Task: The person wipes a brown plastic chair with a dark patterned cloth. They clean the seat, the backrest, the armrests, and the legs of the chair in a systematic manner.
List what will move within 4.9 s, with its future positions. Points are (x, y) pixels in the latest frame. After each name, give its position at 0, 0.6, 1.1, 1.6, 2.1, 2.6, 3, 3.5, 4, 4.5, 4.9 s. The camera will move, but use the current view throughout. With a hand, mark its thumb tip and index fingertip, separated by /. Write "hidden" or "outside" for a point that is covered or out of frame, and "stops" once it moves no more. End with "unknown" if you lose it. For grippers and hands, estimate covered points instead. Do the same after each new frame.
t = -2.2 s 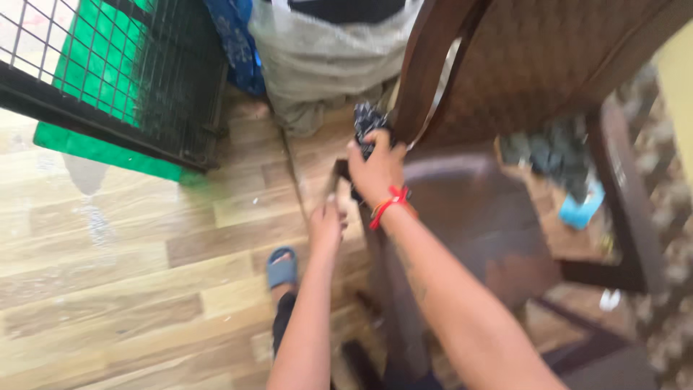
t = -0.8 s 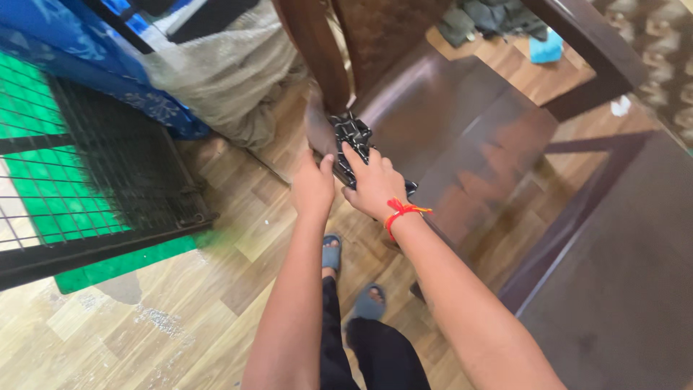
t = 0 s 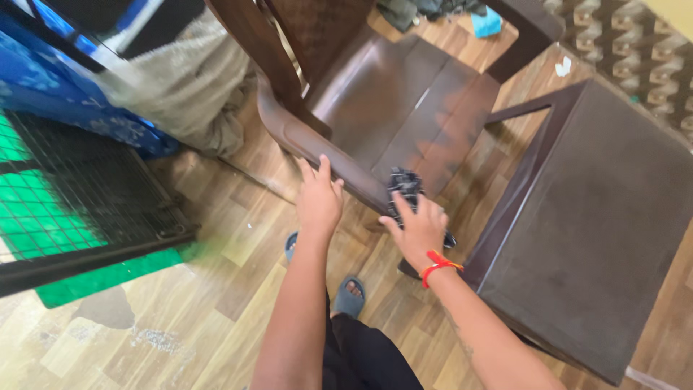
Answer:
dark patterned cloth: (406, 191) (352, 133) outside outside outside outside outside outside outside outside outside
left hand: (340, 182)/(324, 158) (307, 114)/(339, 127) outside outside outside outside outside outside outside outside outside
right hand: (383, 220)/(396, 192) (357, 95)/(357, 84) outside outside outside outside outside outside outside outside outside

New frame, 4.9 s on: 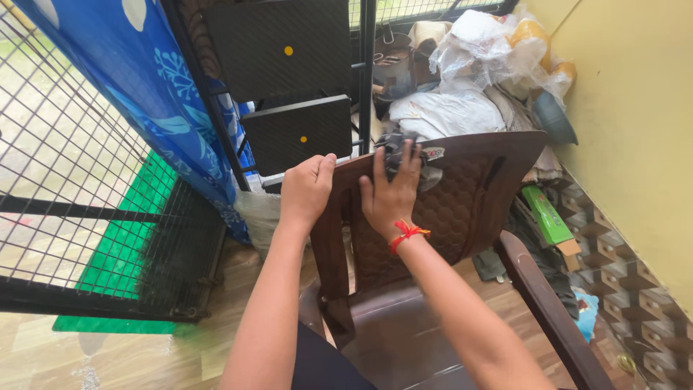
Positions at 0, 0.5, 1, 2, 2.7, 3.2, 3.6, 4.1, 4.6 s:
dark patterned cloth: (403, 158) (353, 166) (330, 163) (340, 210) (334, 234) (333, 240) (335, 234) (320, 172) (321, 248)
left hand: (331, 153)/(328, 171) (330, 160)/(337, 167) (302, 153)/(326, 165) (314, 165)/(329, 168) (309, 168)/(322, 174) (306, 169)/(319, 170) (304, 159)/(316, 158) (283, 187)/(314, 172) (266, 214)/(307, 196)
right hand: (364, 175)/(377, 147) (325, 194)/(340, 166) (311, 206)/(316, 175) (334, 215)/(341, 192) (329, 242)/(338, 219) (324, 256)/(339, 224) (329, 241)/(336, 209) (306, 207)/(312, 181) (323, 267)/(325, 262)

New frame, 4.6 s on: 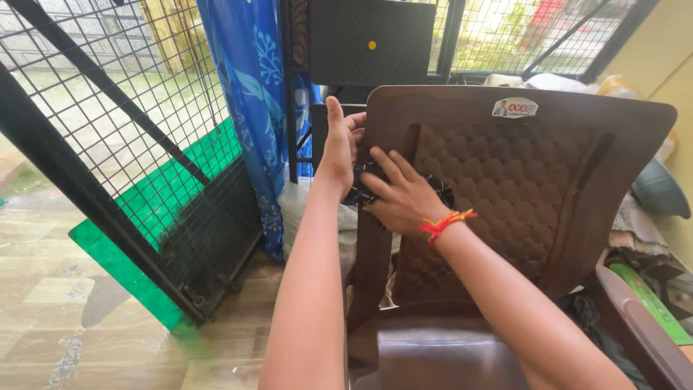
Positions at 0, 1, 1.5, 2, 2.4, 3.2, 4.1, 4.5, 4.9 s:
dark patterned cloth: (379, 184) (377, 189) (392, 293) (380, 242) (413, 172) (603, 134) (489, 73) (537, 84) (626, 101)
left hand: (328, 101)/(377, 115) (345, 194)/(359, 209) (359, 191)/(362, 207) (353, 187)/(353, 208) (376, 189)/(350, 169) (398, 186)/(373, 154) (442, 84)/(440, 56) (451, 80)/(441, 48) (451, 97)/(437, 45)
right hand: (374, 211)/(379, 205) (370, 229)/(375, 209) (377, 307)/(371, 298) (382, 247)/(384, 243) (415, 182)/(422, 166) (524, 129)/(550, 107) (464, 109)/(466, 83) (467, 74)/(478, 47) (561, 118)/(580, 96)

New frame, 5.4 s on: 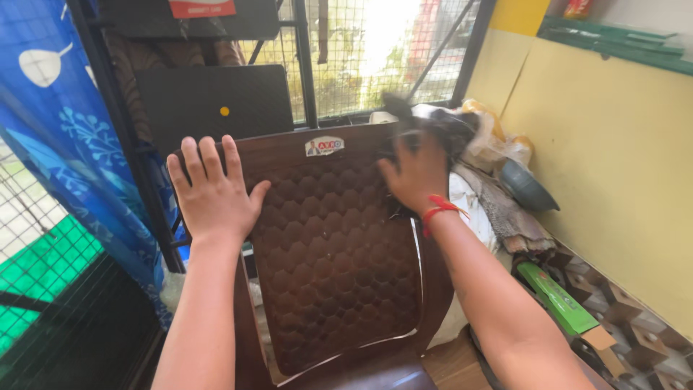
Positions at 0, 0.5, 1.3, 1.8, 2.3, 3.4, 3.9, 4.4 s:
dark patterned cloth: (431, 132) (436, 210) (449, 269) (422, 327) (434, 319) (367, 361) (360, 367) (425, 329)
left hand: (262, 184)/(220, 137) (345, 261)/(318, 216) (354, 268)/(321, 228) (361, 275)/(327, 237) (360, 275)/(328, 237) (352, 288)/(332, 247) (348, 289)/(335, 251) (344, 291)/(337, 252)
right hand: (382, 165)/(396, 133) (406, 215)/(419, 186) (419, 267)/(443, 253) (439, 311)/(441, 307) (441, 299)/(456, 295) outside/(343, 372) (343, 379)/(351, 370) (420, 334)/(429, 323)

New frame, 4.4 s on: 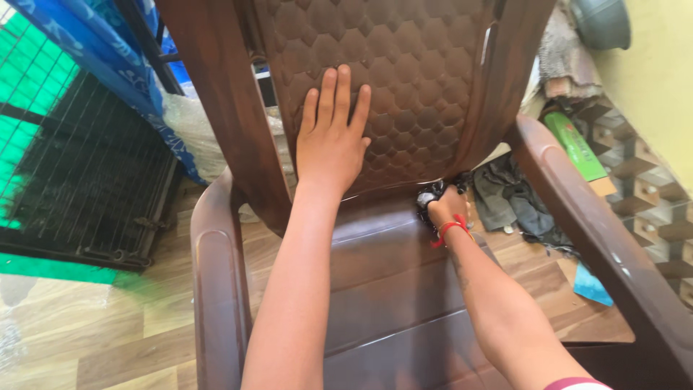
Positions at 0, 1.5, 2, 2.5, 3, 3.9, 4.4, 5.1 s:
dark patterned cloth: (439, 197) outside outside outside (306, 95) (320, 138) (326, 182) (330, 176)
left hand: (366, 141)/(366, 87) outside outside outside outside (220, 99)/(171, 72) (228, 91)/(185, 65) (233, 94)/(191, 71)
right hand: (432, 200)/(445, 192) (340, 47)/outside (352, 8)/outside outside (323, 136)/(317, 115) (328, 170)/(331, 152) (330, 209)/(333, 202) (343, 201)/(344, 197)

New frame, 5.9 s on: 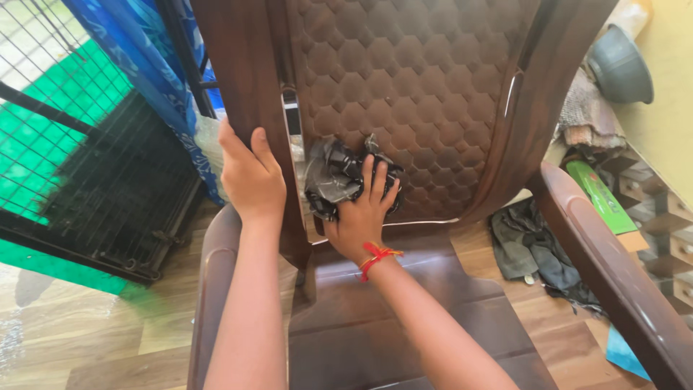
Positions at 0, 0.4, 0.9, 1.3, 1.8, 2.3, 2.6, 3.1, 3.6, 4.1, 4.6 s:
dark patterned cloth: (346, 177) (453, 190) (422, 210) (347, 177) (428, 127) (455, 180) (353, 199) (398, 123) (470, 125) (420, 147) (371, 152)
left hand: (258, 131)/(226, 113) (259, 129)/(228, 114) (264, 126)/(235, 110) (265, 129)/(235, 114) (265, 129)/(235, 114) (270, 127)/(235, 110) (269, 130)/(232, 112) (270, 132)/(231, 116) (274, 134)/(222, 111) (321, 121)/(296, 69) (315, 119)/(297, 68)
right hand: (329, 212)/(332, 184) (415, 193)/(441, 187) (421, 188)/(419, 184) (331, 218)/(337, 186) (395, 160)/(410, 121) (422, 192)/(445, 170) (342, 231)/(347, 204) (371, 167)/(393, 156) (440, 157)/(463, 138) (423, 185)/(430, 169) (370, 193)/(375, 171)

